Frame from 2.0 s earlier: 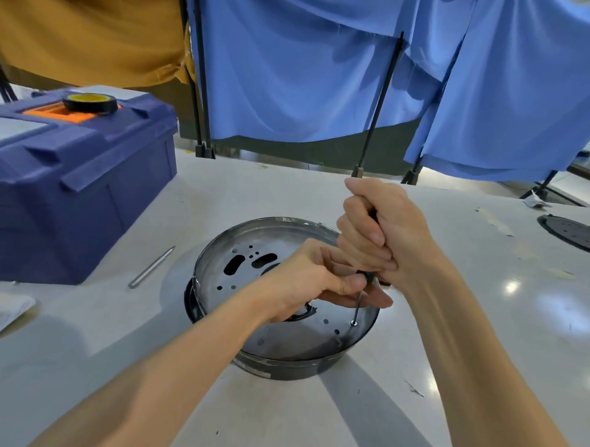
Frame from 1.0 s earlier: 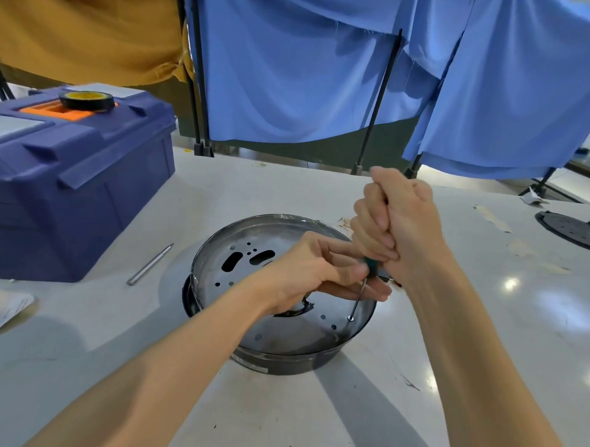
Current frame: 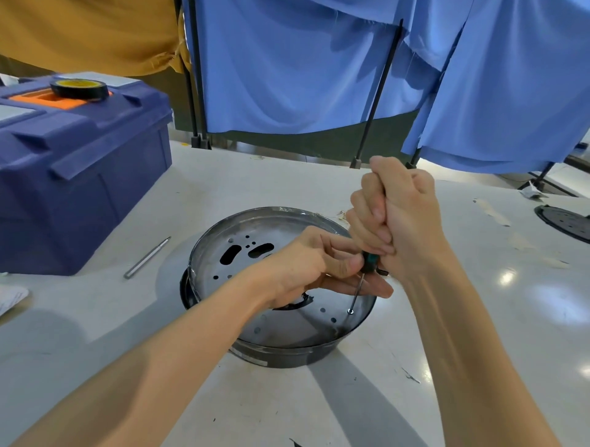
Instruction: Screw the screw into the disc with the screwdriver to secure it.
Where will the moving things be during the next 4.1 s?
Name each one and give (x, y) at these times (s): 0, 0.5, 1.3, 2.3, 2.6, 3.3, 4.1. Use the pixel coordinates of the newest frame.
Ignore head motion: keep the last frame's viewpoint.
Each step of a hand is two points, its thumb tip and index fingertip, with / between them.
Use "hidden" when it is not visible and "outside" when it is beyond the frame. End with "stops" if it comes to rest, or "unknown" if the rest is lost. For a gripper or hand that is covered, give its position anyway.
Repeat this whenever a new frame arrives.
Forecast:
teal-handled screwdriver: (370, 263) (360, 292) hidden (479, 308) (472, 315) (471, 294) (473, 288)
round black base with perforated metal disc: (280, 286) (280, 286) (281, 286) (261, 327) (258, 322) (249, 317) (262, 325)
silver screw: (350, 312) (351, 316) (331, 318) (299, 403) (299, 400) hidden hidden
left hand: (369, 260)/(385, 260) (361, 269)/(382, 269) (314, 265)/(311, 238) (341, 268)/(339, 241) (335, 264)/(342, 225) (301, 235)/(311, 233) (327, 244)/(327, 241)
right hand: (366, 166)/(384, 218) (408, 173)/(367, 217) (343, 233)/(341, 229) (419, 262)/(416, 268) (401, 279)/(406, 283) (384, 259)/(392, 254) (417, 268)/(417, 270)

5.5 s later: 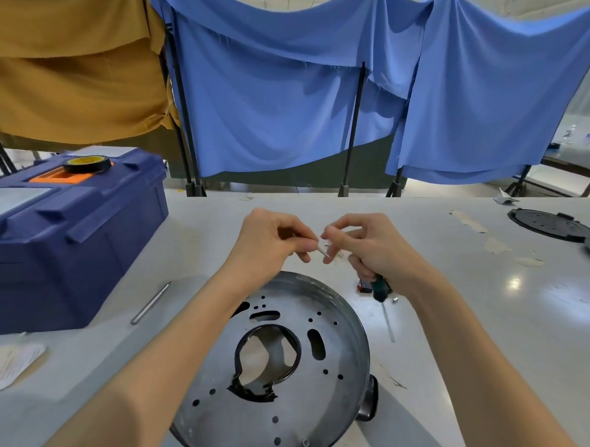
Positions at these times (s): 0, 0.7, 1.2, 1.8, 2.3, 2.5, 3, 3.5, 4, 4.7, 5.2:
teal-handled screwdriver: (381, 290) (394, 321) (393, 320) (390, 322) (390, 324) (390, 325) (394, 330) (448, 332) (438, 337) (424, 345) (383, 327)
round black base with perforated metal disc: (269, 363) (266, 362) (266, 363) (266, 367) (263, 366) (260, 364) (255, 317) (253, 314) (253, 312) (250, 309) (251, 271)
silver screw: (305, 443) (305, 443) (305, 442) (305, 442) (300, 444) (291, 438) hidden hidden hidden hidden hidden
small metal nut: (395, 300) (395, 300) (395, 300) (395, 300) (395, 300) (395, 300) (395, 300) (395, 300) hidden hidden (336, 263)
left hand: (313, 245)/(317, 242) (321, 309)/(327, 312) (323, 311)/(331, 317) (339, 316)/(342, 307) (318, 324)/(330, 319) (337, 326)/(333, 339) (330, 341)/(315, 328) (317, 333)/(314, 326) (312, 332)/(319, 308) (320, 314)/(314, 316) (291, 219)/(284, 230)
right hand: (324, 228)/(325, 240) (320, 283)/(331, 301) (321, 283)/(333, 303) (333, 284)/(334, 303) (322, 283)/(337, 304) (326, 283)/(345, 303) (338, 268)/(344, 295) (403, 291)/(402, 294) (402, 308)/(399, 302) (365, 310)/(364, 312) (340, 271)/(341, 270)

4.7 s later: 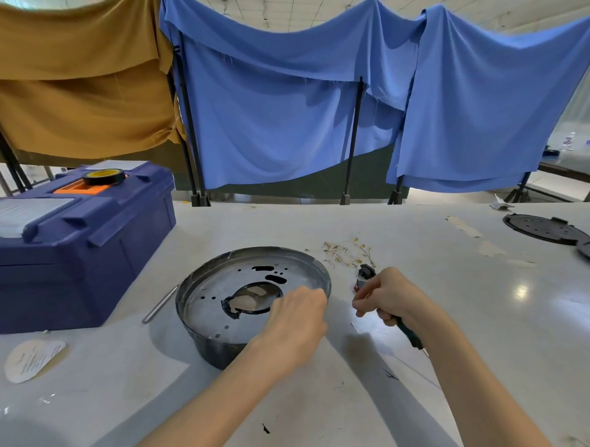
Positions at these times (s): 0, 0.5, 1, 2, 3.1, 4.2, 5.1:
teal-handled screwdriver: (415, 340) (375, 322) (323, 292) (311, 271) (300, 284) (373, 257) (333, 276)
round black base with perforated metal disc: (252, 304) (252, 268) (247, 258) (256, 261) (257, 260) (275, 277) (285, 314)
small metal nut: hidden (330, 263) (305, 226) hidden hidden hidden hidden
left hand: (317, 311)/(311, 312) (288, 222)/(282, 232) (247, 202)/(251, 207) (256, 205)/(260, 211) (259, 201)/(262, 210) (241, 211)/(251, 213) (225, 279)/(230, 292)
right hand: (360, 308)/(359, 310) (335, 271)/(335, 270) (307, 231)/(306, 231) (297, 205)/(298, 210) (293, 217)/(290, 201) (315, 208)/(270, 192) (293, 250)/(251, 245)

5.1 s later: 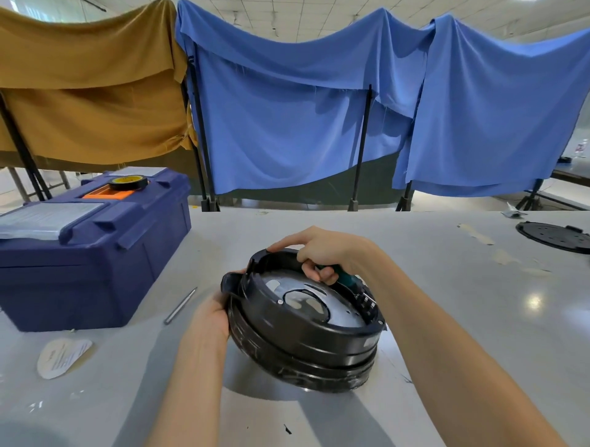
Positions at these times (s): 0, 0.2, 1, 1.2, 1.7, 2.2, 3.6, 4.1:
teal-handled screwdriver: (350, 281) (352, 280) (365, 307) (370, 321) (378, 364) (379, 378) (372, 269) (372, 268)
round black base with perforated metal disc: (304, 318) (306, 318) (269, 258) (277, 267) (277, 292) (281, 301) stops
left hand: (245, 283)/(253, 295) (255, 284)/(259, 285) (294, 219)/(292, 226) (308, 240)/(290, 256) (336, 308)/(336, 304) (335, 325)/(338, 314) (334, 321)/(334, 311) (334, 319)/(335, 311)
right hand: (311, 255)/(270, 250) (314, 252)/(274, 247) (339, 247)/(316, 234) (350, 267)/(324, 255) (354, 318)/(343, 315) (359, 334)/(368, 325) (384, 221)/(371, 210) (386, 217)/(373, 206)

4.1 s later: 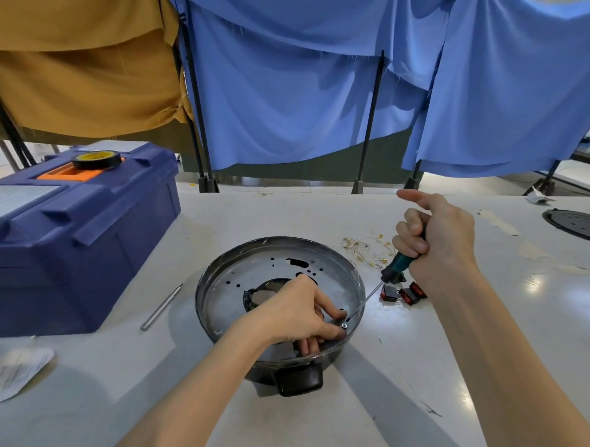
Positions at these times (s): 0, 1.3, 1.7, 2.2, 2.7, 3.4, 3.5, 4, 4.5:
teal-handled screwdriver: (392, 272) (357, 265) (360, 270) (358, 272) (354, 268) (364, 274) (362, 271) (357, 272) (351, 276)
left hand: (342, 331)/(343, 319) (361, 278)/(370, 276) (368, 283)/(370, 278) (357, 282)/(370, 279) (359, 278)/(376, 279) (368, 288)/(376, 270) (365, 281)/(377, 271) (363, 284)/(375, 283) (348, 278)/(370, 273)
right hand: (412, 208)/(396, 195) (359, 230)/(328, 225) (346, 244)/(341, 219) (345, 242)/(344, 227) (337, 242)/(332, 225) (343, 235)/(354, 235) (342, 231)/(355, 235) (339, 233)/(356, 227) (339, 230)/(335, 217)

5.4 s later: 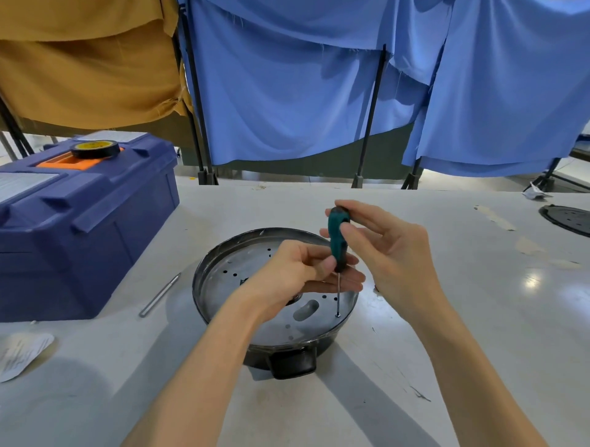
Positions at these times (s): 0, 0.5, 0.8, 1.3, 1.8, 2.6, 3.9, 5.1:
teal-handled screwdriver: (339, 260) (345, 262) (352, 262) (344, 259) (343, 258) (353, 261) (356, 259) (361, 262)
left hand: (336, 260)/(354, 262) (340, 266)/(358, 266) (347, 267)/(363, 266) (341, 263)/(356, 259) (354, 267)/(352, 254) (358, 272)/(361, 254) (355, 263)/(372, 267) (358, 271)/(368, 263)
right hand: (344, 229)/(336, 200) (341, 228)/(336, 201) (328, 229)/(338, 220) (349, 227)/(339, 205) (339, 223)/(344, 207) (332, 225)/(340, 214) (346, 224)/(361, 214) (351, 221)/(358, 229)

